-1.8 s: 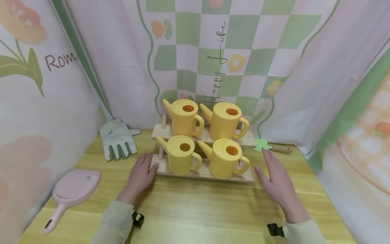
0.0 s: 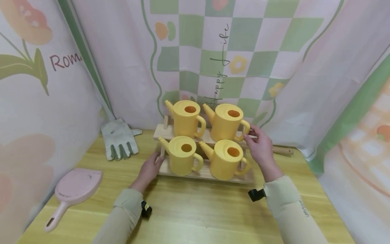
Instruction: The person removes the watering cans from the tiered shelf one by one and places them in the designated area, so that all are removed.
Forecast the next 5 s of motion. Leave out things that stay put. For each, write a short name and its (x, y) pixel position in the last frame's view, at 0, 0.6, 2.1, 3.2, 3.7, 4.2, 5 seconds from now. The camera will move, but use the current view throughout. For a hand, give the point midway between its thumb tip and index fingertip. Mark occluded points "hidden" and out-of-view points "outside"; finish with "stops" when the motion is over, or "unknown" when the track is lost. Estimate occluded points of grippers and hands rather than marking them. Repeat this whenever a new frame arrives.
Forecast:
yellow watering can: (227, 122) (228, 122) (271, 129) (279, 149) (269, 152) (263, 152) (261, 151)
right hand: (254, 129) (253, 131) (297, 143) (304, 162) (291, 164) (283, 164) (284, 160)

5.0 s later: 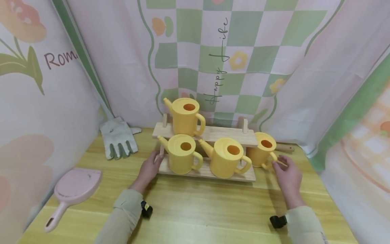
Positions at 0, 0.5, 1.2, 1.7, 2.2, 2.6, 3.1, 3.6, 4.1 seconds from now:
yellow watering can: (185, 117) (185, 117) (185, 117) (185, 117) (185, 117) (185, 117) (186, 117) (191, 115) (205, 112)
right hand: (285, 158) (281, 143) (252, 132) (232, 128) (214, 127) (210, 124) (209, 125) (215, 122) (231, 121)

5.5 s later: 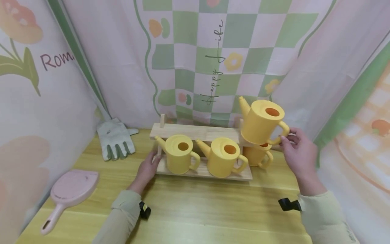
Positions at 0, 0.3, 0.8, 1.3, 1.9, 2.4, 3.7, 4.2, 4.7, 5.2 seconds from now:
yellow watering can: (262, 122) (274, 126) (293, 133) (295, 145) (287, 152) stops
right hand: (291, 133) (305, 139) (323, 148) (322, 159) (313, 164) (312, 165) (283, 159) (264, 160) (253, 162) (252, 163)

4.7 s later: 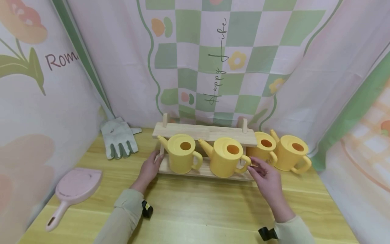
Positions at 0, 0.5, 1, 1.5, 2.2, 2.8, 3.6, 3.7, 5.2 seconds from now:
yellow watering can: (226, 157) (226, 157) (227, 158) (235, 161) (257, 167) (276, 172) (279, 179) (278, 179) (274, 179)
right hand: (257, 162) (255, 163) (257, 165) (266, 169) (290, 178) (312, 188) (313, 195) (312, 195) (308, 185)

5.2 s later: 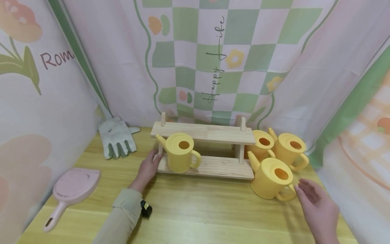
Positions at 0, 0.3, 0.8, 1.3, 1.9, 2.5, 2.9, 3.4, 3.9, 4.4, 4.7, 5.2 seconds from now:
pale yellow watering can: (180, 152) (180, 152) (180, 152) (180, 152) (180, 152) (181, 153) (186, 156) (200, 156) (223, 156) (252, 152) (269, 151) (291, 152)
right hand: (306, 183) (294, 174) (257, 164) (229, 163) (209, 161) (207, 160) (213, 162) (228, 164) (254, 166) (287, 166) (304, 166) (326, 169)

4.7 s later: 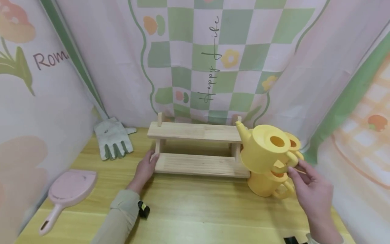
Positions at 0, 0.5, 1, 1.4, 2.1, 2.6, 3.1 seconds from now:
pale yellow watering can: (265, 149) (286, 150) (299, 150) (303, 151) (321, 165) (309, 177) (302, 180)
right hand: (299, 164) (320, 166) (335, 168) (339, 170) (356, 186) (340, 193) (329, 196)

